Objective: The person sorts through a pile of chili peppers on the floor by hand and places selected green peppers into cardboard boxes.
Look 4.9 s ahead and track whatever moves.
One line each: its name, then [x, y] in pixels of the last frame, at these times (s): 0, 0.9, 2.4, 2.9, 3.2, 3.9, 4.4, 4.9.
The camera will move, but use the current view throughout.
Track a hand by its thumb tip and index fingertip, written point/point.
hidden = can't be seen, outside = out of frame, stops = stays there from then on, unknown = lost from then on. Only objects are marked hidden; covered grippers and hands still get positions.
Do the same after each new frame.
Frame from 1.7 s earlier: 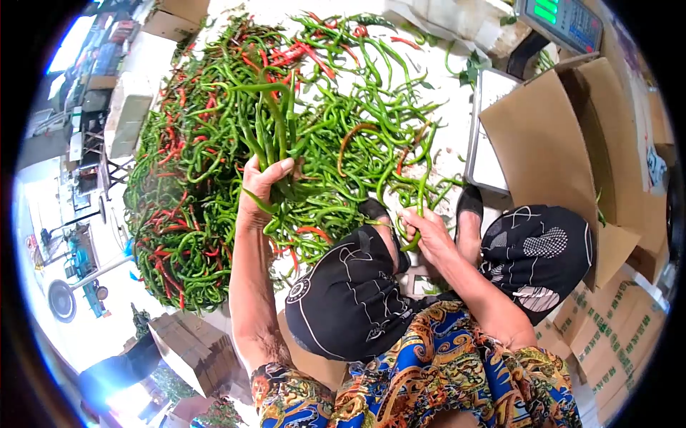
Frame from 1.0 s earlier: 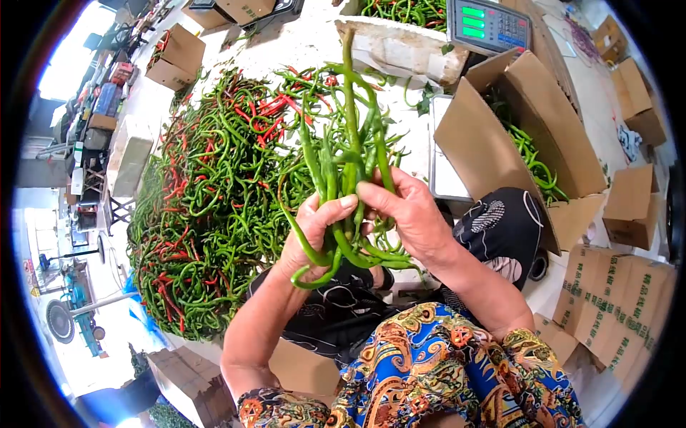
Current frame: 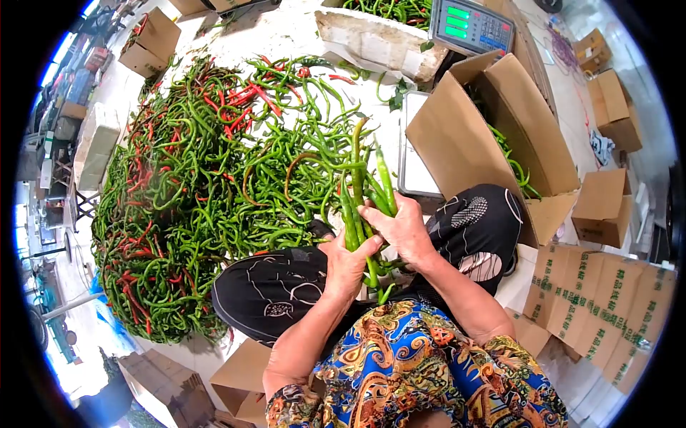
large bunch of green chili peppers: [359, 219] [315, 210] [370, 226] [363, 219] [369, 214] [550, 167] [512, 156] [517, 168]
small handful of green chili peppers: [384, 190] [452, 60] hidden hidden hidden hidden hidden hidden
left hand: [378, 236]/[371, 221] [325, 217]/[329, 199] [348, 214]/[357, 195] [334, 207]/[356, 189] [334, 206]/[359, 183] [332, 219]/[343, 189] [364, 219]/[364, 203] [374, 213]/[374, 206]
right hand: [364, 212]/[364, 204] [427, 34]/[422, 35] [376, 206]/[367, 199] [357, 241]/[351, 218] [361, 237]/[354, 215] [558, 159]/[538, 130] [532, 176]/[534, 150] [552, 166]/[552, 161]

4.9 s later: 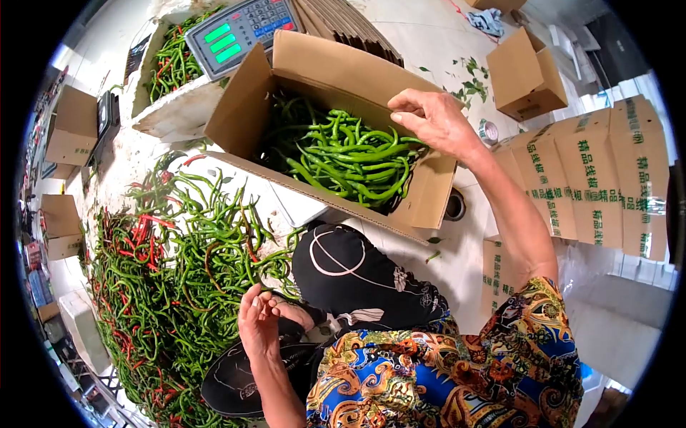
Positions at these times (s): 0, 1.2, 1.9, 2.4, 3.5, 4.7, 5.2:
bunch of long green chili peppers: hidden hidden [291, 239] [257, 230] [254, 212] [276, 247] [256, 248]
handful of curly green chili peppers: hidden hidden hidden hidden [253, 275] [252, 276] [229, 286]
left hand: [254, 298]/[256, 286] [297, 301]/[296, 297] [274, 285]/[272, 272] [283, 287]/[281, 280] [250, 283]/[246, 280] [250, 284]/[239, 275] [225, 286]/[223, 279]
right hand: [397, 117]/[397, 107] [293, 270]/[302, 259] [294, 247]/[299, 242] [252, 235]/[256, 235] [252, 222]/[262, 219] [279, 257]/[279, 247] [249, 254]/[250, 249]

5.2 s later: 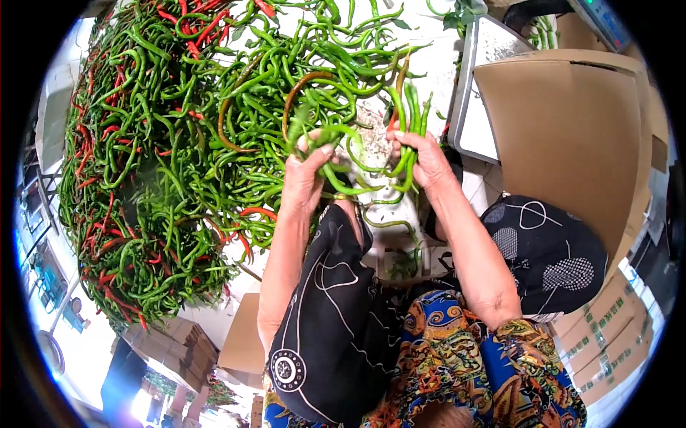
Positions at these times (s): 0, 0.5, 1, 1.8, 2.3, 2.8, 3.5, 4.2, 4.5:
bunch of long green chili peppers: [411, 134] [405, 138] [423, 177] [507, 215] [543, 242] [553, 273] [516, 260] [541, 261] [568, 271]
handful of curly green chili peppers: [330, 150] [327, 145] [333, 168] hidden hidden hidden hidden hidden hidden
left hand: [327, 146]/[322, 132] [340, 160]/[345, 125] [358, 197]/[370, 137] unknown
right hand: [398, 133]/[394, 125] [398, 161]/[375, 138] [419, 214]/[390, 165] [543, 245]/[520, 227] [581, 279]/[574, 266] [571, 336]/[565, 314] [517, 303]/[518, 267] [572, 333]/[551, 298] [601, 332]/[587, 274]

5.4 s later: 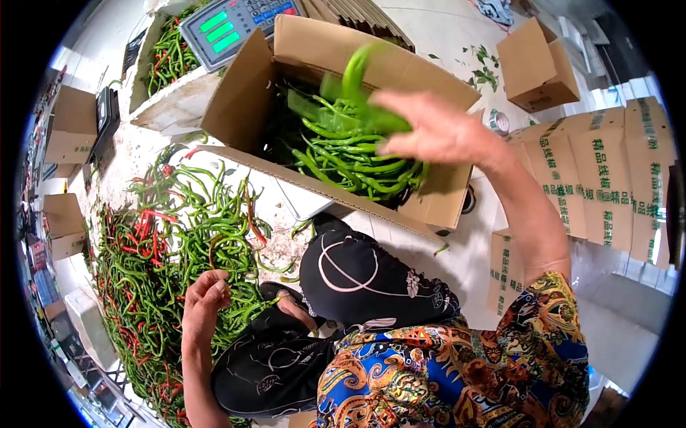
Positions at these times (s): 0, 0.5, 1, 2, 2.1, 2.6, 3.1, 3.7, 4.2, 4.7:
bunch of long green chili peppers: [348, 105] [352, 135] hidden hidden hidden hidden hidden hidden hidden hidden
bunch of red and brown chili peppers: hidden hidden hidden hidden hidden [191, 285] [215, 294] [236, 300] [224, 295] [217, 297]
red-orange chili pepper: hidden hidden hidden [218, 339] [218, 339] [218, 339] [218, 339] [219, 325] [211, 318] [196, 322]
left hand: [222, 283]/[226, 277] [224, 273]/[229, 268] [206, 299]/[206, 292] [220, 264]/[214, 262] [218, 269]/[213, 268] [199, 291]/[194, 293] [241, 303]/[235, 300] [254, 319]/[251, 315] [271, 338]/[261, 337] [240, 360]/[242, 358]
right hand: [381, 147]/[369, 108] [397, 168]/[388, 148] [392, 185]/[363, 173] [247, 239]/[255, 230] [252, 234]/[264, 226] [233, 223]/[243, 221] [215, 312]/[224, 306] [230, 304]/[235, 303] [222, 298]/[224, 294] [221, 307]/[223, 302]

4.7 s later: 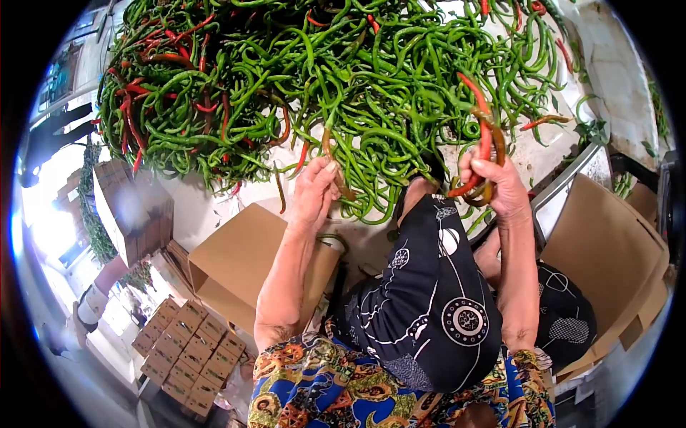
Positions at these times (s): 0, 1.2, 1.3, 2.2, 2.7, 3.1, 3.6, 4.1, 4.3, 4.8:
bunch of red and brown chili peppers: [488, 150] [491, 153] [491, 155] [505, 145] [454, 138] [454, 123] [474, 125] [495, 150] [512, 172] [521, 194]
curved orange-brown chili pepper: [286, 125] [286, 125] [286, 125] [289, 125] [338, 133] [400, 120] [462, 130] hidden hidden hidden
long yellow-green chili pepper: hidden hidden hidden hidden hidden hidden [300, 109] [303, 87] [309, 104] [343, 108]
left hand: [334, 167]/[337, 167] [350, 186]/[347, 186] [336, 173]/[335, 176] [291, 149]/[288, 143] [358, 183]/[361, 177] [396, 174]/[395, 161] [304, 118]/[296, 105] [309, 102]/[308, 103] [302, 96]/[308, 84] [334, 98]/[335, 79]
right hand: [477, 161]/[473, 152] [486, 153]/[481, 144] [484, 157]/[479, 147] [519, 131]/[516, 121] [455, 133]/[447, 124] [445, 115]/[439, 103] [472, 129]/[460, 110] [486, 159]/[482, 139] [499, 183]/[504, 162] [509, 196]/[514, 180]

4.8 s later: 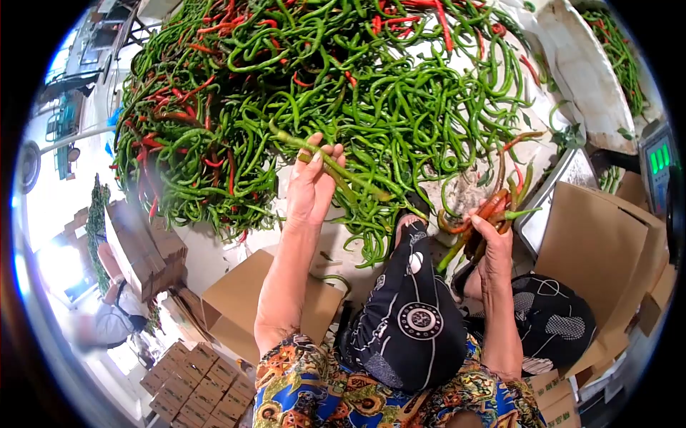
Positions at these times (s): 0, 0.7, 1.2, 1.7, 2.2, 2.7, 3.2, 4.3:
bunch of red and brown chili peppers: [491, 214] [498, 218] [492, 215] [485, 215] [509, 199] [537, 205] [562, 185] [365, 206]
long yellow-green chili pepper: [327, 163] [359, 196] [604, 56] hidden hidden hidden hidden hidden
half-red half-green chili pepper: [304, 202] [304, 202] [304, 202] [304, 202] [319, 212] [427, 179] [544, 164] hidden
left hand: [318, 155]/[318, 139] [368, 185]/[366, 184] [608, 46]/[602, 49] [288, 193]/[291, 195] [331, 221]/[333, 219] [418, 230]/[428, 210] [531, 254]/[523, 157] [374, 215]/[370, 118]
right hand: [479, 218]/[484, 203] [487, 214]/[488, 208] [479, 216]/[482, 212] [479, 211]/[483, 197] [511, 196]/[511, 175] [533, 216]/[531, 179] [528, 197]/[538, 185] [483, 290]/[469, 265]

